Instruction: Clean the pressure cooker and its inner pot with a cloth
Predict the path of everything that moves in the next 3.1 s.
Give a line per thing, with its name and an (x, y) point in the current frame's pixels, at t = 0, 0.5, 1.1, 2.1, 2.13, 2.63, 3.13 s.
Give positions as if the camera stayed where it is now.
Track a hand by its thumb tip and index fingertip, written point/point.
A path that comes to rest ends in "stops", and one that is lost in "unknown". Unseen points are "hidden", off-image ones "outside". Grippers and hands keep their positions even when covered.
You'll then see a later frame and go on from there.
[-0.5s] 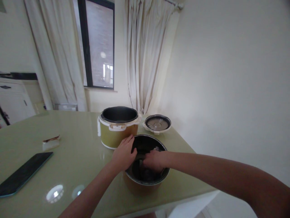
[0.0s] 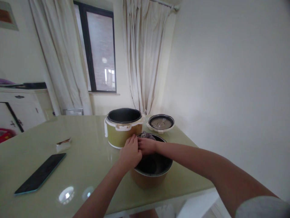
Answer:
dark inner pot with copper exterior: (152, 161) (154, 164) (152, 164) (153, 167) (153, 167) (156, 170) (155, 169)
gray patterned cloth: (147, 136) (160, 170) (158, 150) (152, 146) (153, 146) (155, 149) (166, 158)
left hand: (137, 149)/(136, 136) (140, 142)/(141, 137) (135, 144)/(136, 142) (137, 142)/(140, 140) (138, 142)/(140, 141) (140, 142)/(142, 141) (142, 140)/(144, 140)
right hand: (139, 151)/(139, 153) (146, 171)/(141, 169) (161, 150)/(152, 139) (157, 145)/(150, 129) (156, 147)/(149, 130) (149, 146)/(146, 141) (165, 151)/(163, 143)

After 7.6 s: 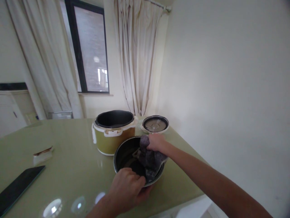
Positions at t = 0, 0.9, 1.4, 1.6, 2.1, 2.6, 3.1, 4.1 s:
gray patterned cloth: (151, 157) (149, 163) (149, 176) (149, 175) (142, 168) (144, 172) (144, 172) (150, 172)
left hand: (147, 185)/(139, 189) (151, 190)/(142, 193) stops
right hand: (147, 148)/(149, 141) (146, 159)/(144, 159) (136, 179)/(131, 177) (150, 177)/(143, 175) (131, 165)/(131, 165) (136, 170)/(128, 168) (137, 169)/(128, 166) (149, 167)/(145, 164)

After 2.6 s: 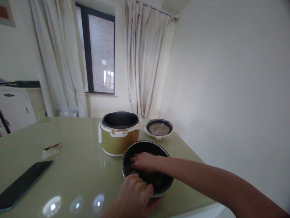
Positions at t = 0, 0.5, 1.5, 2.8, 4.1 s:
gray patterned cloth: (147, 176) (147, 176) (154, 176) (154, 178) (150, 154)
left hand: (157, 194)/(147, 197) (157, 194)/(147, 196) (157, 194)/(147, 196) (156, 191)/(146, 194) (150, 193)/(141, 187)
right hand: (139, 172)/(132, 170) (141, 172)/(132, 168) (152, 170)/(148, 167) (153, 176)/(149, 170) (155, 150)/(148, 141)

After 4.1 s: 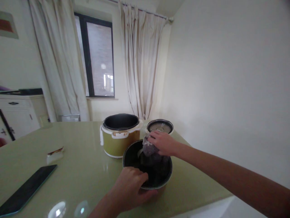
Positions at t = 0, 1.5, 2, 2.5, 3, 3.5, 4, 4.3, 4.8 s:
dark inner pot with copper exterior: (148, 169) (153, 170) (151, 169) (153, 170) (153, 172) (152, 178) (150, 183) stops
gray patterned cloth: (152, 154) (158, 164) (157, 164) (157, 164) (156, 163) (164, 174) (160, 172) (151, 169) (151, 166)
left hand: (153, 192)/(144, 187) (162, 196)/(151, 193) (158, 198)/(147, 193) (163, 194)/(152, 195) (160, 200)/(147, 194) (146, 199)/(152, 186) (174, 200)/(171, 204) (164, 214)/(149, 211) (158, 212)/(145, 209)

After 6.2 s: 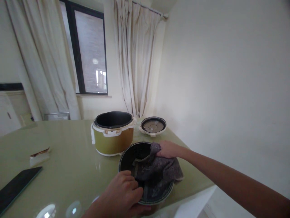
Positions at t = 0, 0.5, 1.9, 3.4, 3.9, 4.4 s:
dark inner pot with copper exterior: (146, 176) (145, 175) (145, 170) (142, 165) (141, 165) (138, 169)
gray patterned cloth: (159, 170) (155, 166) hidden (143, 155) (136, 159) (128, 163)
left hand: (149, 206)/(135, 199) (162, 199)/(160, 194) (155, 197)/(144, 195) (152, 186)/(142, 185) (150, 185)/(141, 183) (147, 183)/(137, 185)

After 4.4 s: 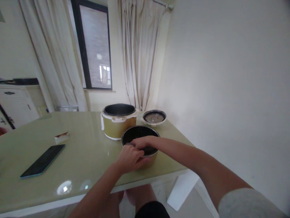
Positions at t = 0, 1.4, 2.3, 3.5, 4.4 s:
gray patterned cloth: (132, 145) (134, 133) (113, 171) (118, 173) (122, 173)
left hand: (147, 156)/(139, 158) (135, 119)/(137, 117) (120, 158)/(122, 152) (133, 148)/(132, 151) (129, 150)/(127, 156)
right hand: (134, 150)/(133, 151) (140, 136)/(143, 129) (144, 144)/(148, 145) (138, 150)/(141, 144) (145, 145)/(144, 147)

